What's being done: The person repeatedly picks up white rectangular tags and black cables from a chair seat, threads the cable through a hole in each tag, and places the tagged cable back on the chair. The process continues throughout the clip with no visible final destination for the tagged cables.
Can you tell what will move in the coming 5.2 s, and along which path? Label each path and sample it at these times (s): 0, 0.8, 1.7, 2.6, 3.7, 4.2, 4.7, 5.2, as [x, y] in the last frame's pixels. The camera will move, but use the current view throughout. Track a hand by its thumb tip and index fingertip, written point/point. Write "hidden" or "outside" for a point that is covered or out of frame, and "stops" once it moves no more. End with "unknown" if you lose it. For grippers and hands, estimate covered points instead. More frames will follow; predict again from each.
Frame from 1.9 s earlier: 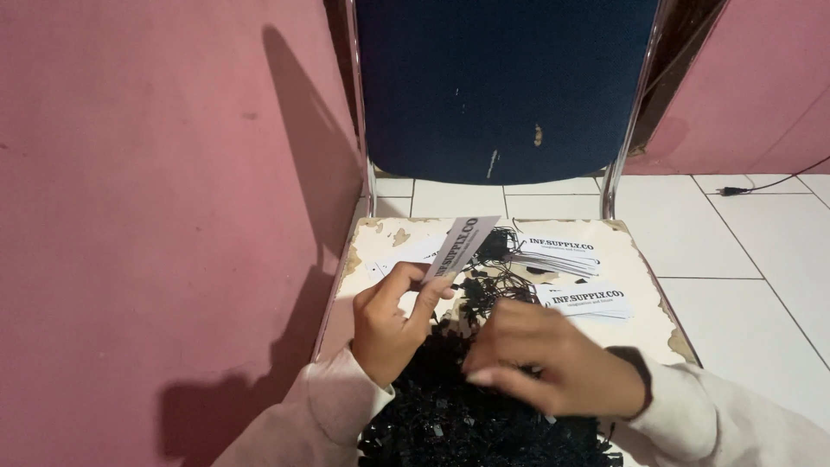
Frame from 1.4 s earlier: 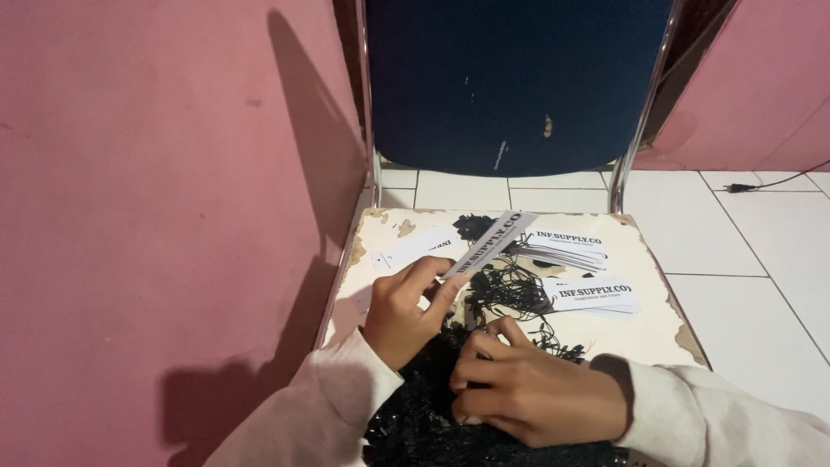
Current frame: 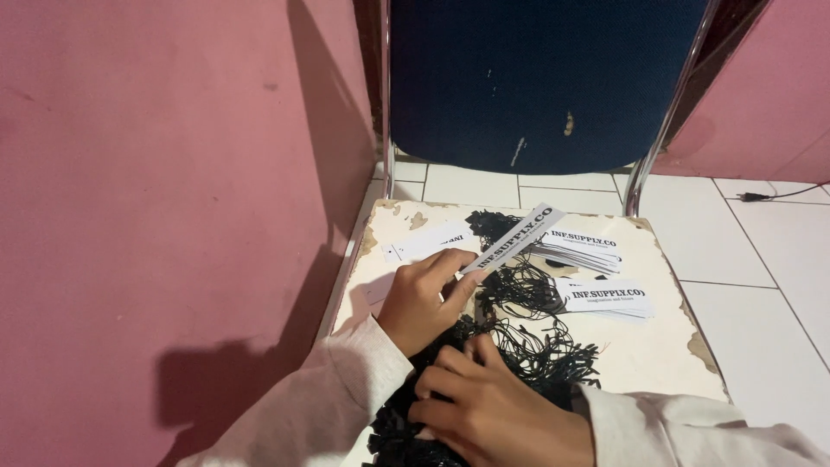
white printed hang tag: [512, 243] [505, 241] [503, 245] [494, 245] [539, 403] [469, 226] [511, 257] [529, 282]
black tag cord: hidden hidden hidden hidden [500, 349] [441, 275] [471, 293] [492, 320]
left hand: [478, 272]/[473, 266] [470, 265]/[472, 241] [469, 269]/[472, 253] [451, 255]/[457, 265] [491, 361]/[500, 378] [446, 254]/[449, 265] [472, 287]/[474, 297] [490, 312]/[500, 311]
right hand: [412, 430]/[412, 415] [537, 384]/[505, 412] [482, 396]/[484, 402] [488, 397]/[491, 393] [516, 355]/[512, 349] outside/[516, 466] [576, 465]/[552, 454] [519, 334]/[510, 327]

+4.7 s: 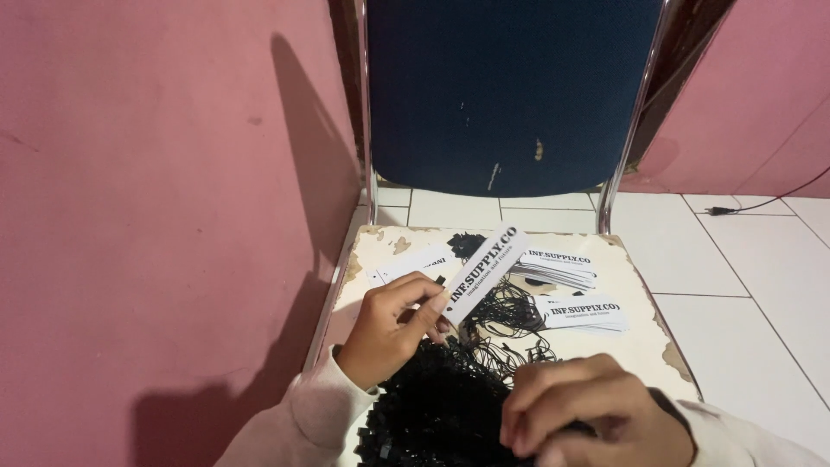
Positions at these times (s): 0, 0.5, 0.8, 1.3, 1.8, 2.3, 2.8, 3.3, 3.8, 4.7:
white printed hang tag: [482, 272] [504, 295] [510, 299] [511, 307] [515, 340] [530, 342] [528, 325] [560, 308] [572, 302] [571, 303]
white printed hang tag: [410, 266] [410, 266] [410, 266] [410, 266] [410, 266] [410, 266] [410, 266] [410, 266] [420, 255] [417, 245]
black tag cord: [447, 309] [469, 334] [473, 342] [472, 353] [477, 359] [465, 317] [448, 299] [478, 289] [491, 291] hidden
left hand: [447, 302]/[450, 312] [465, 325]/[476, 325] [467, 326]/[476, 355] [474, 353]/[472, 350] [480, 369]/[479, 359] [451, 309]/[448, 316] [419, 273]/[415, 278] [450, 268]/[451, 275] [431, 268]/[435, 252] [403, 249]/[393, 250]
right hand: [537, 459]/[519, 453] [492, 345]/[484, 338] [490, 347]/[486, 344] [481, 359]/[497, 352] [487, 368]/[509, 329] [516, 343]/[517, 338] [514, 330]/[519, 326] [543, 330]/[530, 266] [580, 291]/[566, 275] [533, 285]/[525, 277]

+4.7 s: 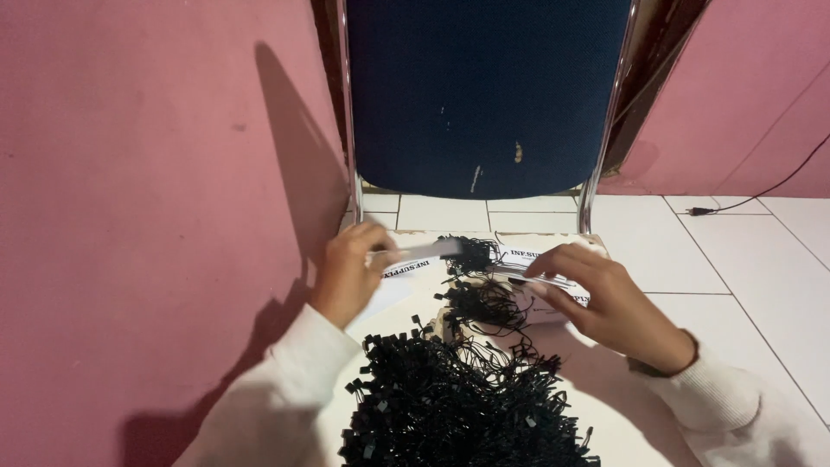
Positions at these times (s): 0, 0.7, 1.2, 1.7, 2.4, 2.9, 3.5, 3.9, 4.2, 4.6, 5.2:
white printed hang tag: [418, 250] [463, 299] [419, 243] [409, 247] [423, 246] [424, 408] [458, 370] [513, 362] [505, 355] [445, 271] [471, 334]
black tag cord: hidden hidden hidden hidden hidden [420, 352] [535, 311] [501, 315] [486, 317] [467, 319] [462, 330]
left hand: [402, 255]/[393, 256] [447, 292]/[442, 294] [397, 263]/[395, 256] [396, 259]/[392, 258] [399, 260]/[396, 259] [386, 401]/[382, 393] [398, 368]/[399, 371] [445, 359]/[445, 360] [447, 343]/[450, 346] [412, 300]/[418, 306] [460, 352]/[474, 343]
right hand: [531, 287]/[523, 280] [487, 318]/[481, 308] [452, 370]/[442, 360] [416, 400]/[417, 394] [389, 415]/[391, 418] [428, 368]/[427, 368] [563, 290]/[561, 297] [468, 372]/[460, 368] [471, 370]/[446, 351] [501, 319]/[503, 340] [480, 327]/[490, 353]

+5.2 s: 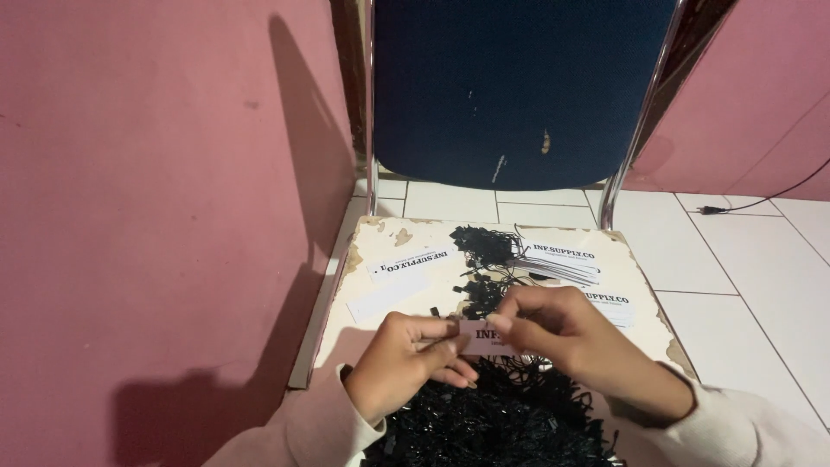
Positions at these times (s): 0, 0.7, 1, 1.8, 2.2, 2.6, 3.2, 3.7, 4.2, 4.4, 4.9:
white printed hang tag: [499, 337] [500, 340] [490, 342] [503, 359] [520, 356] [527, 352] [507, 305] [554, 283] [587, 304] [582, 308] [575, 305]
black tag cord: [472, 324] [473, 332] [469, 334] [507, 329] [522, 354] [546, 350] [476, 250] [469, 255] [517, 298] [512, 302] [500, 302]
left hand: [468, 347]/[482, 338] [470, 347]/[487, 338] [473, 352]/[486, 343] [482, 353]/[480, 356] [515, 376]/[512, 383] [551, 366]/[551, 371] [458, 224]/[474, 224] [429, 240]/[433, 240] [491, 295]/[487, 300] [484, 298]/[477, 295] [376, 317]/[353, 306]
right hand: [492, 323]/[501, 350] [485, 328]/[499, 348] [476, 343]/[493, 366] [545, 302]/[532, 301] [531, 331]/[539, 243] [542, 321]/[594, 211] [481, 316]/[454, 315] [536, 302]/[498, 246] [578, 327]/[559, 283] [578, 331]/[556, 277] [576, 332]/[554, 290]

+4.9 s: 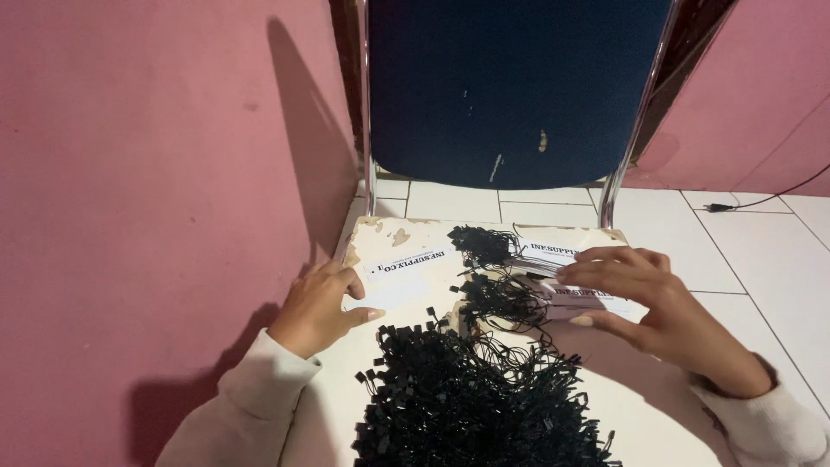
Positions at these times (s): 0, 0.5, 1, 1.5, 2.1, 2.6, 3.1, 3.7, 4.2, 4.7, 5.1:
white printed hang tag: [384, 298] [453, 319] [463, 329] [464, 334] [362, 251] [452, 448] [383, 328] [422, 351] [453, 382] [540, 307] [548, 324]
black tag cord: hidden hidden hidden hidden hidden [467, 431] [530, 362] [532, 391] [612, 380] [520, 367] [506, 353]
left hand: [381, 312]/[359, 302] [424, 313]/[416, 323] [426, 325]/[432, 353] [432, 340]/[439, 339] [320, 277]/[327, 284] [455, 457]/[454, 459] [348, 316]/[350, 322] [371, 323]/[386, 337] [413, 351]/[422, 357] [475, 316]/[487, 305] [493, 347]/[511, 332]
right hand: [579, 326]/[557, 284] [486, 344]/[463, 288] [480, 337]/[463, 319] [482, 341]/[464, 319] [472, 421]/[479, 425] [473, 438]/[485, 437] [519, 369]/[515, 397] [538, 409]/[501, 387] [668, 379]/[624, 383] [533, 378]/[533, 386] [507, 365]/[526, 387]

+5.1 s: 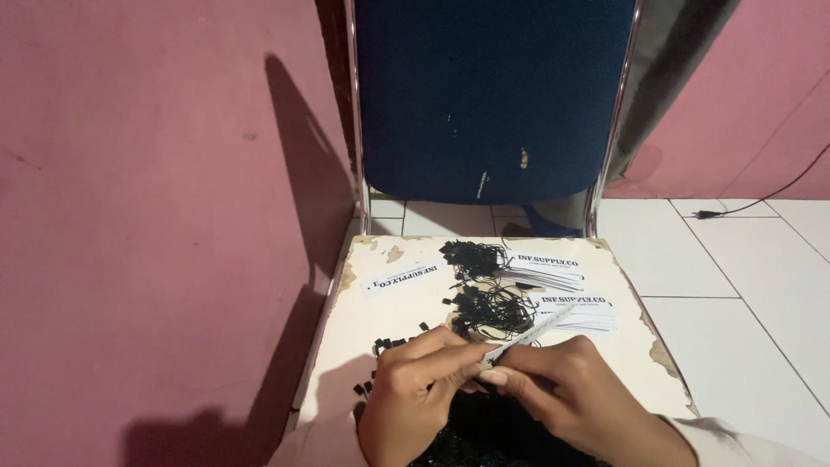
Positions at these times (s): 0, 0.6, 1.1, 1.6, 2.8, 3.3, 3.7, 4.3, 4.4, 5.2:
white printed hang tag: [529, 335] [520, 352] [513, 374] [499, 383] [581, 356] [589, 315] [570, 303] [564, 307] stops
white printed hang tag: [403, 278] [403, 278] [403, 278] [403, 278] [403, 278] [403, 278] [403, 278] [417, 263] [416, 261] [459, 251]
black tag cord: [490, 365] [494, 387] [499, 381] [493, 381] [521, 356] [508, 301] [499, 300] hidden hidden hidden
left hand: [475, 359]/[491, 343] [492, 375]/[494, 377] [496, 379]/[500, 377] [491, 360]/[485, 376] [475, 334]/[473, 355] [464, 279]/[467, 294] [409, 261]/[426, 253] [414, 279]/[398, 264] [410, 274]/[398, 264] [499, 279]/[497, 276]
right hand: [490, 376]/[510, 398] [482, 401]/[517, 424] [489, 399]/[546, 380] [481, 390]/[506, 388] [574, 363]/[564, 344] [569, 351]/[550, 299] [543, 327]/[530, 289] [546, 330]/[527, 302] [550, 331]/[530, 303] [500, 307]/[484, 278]

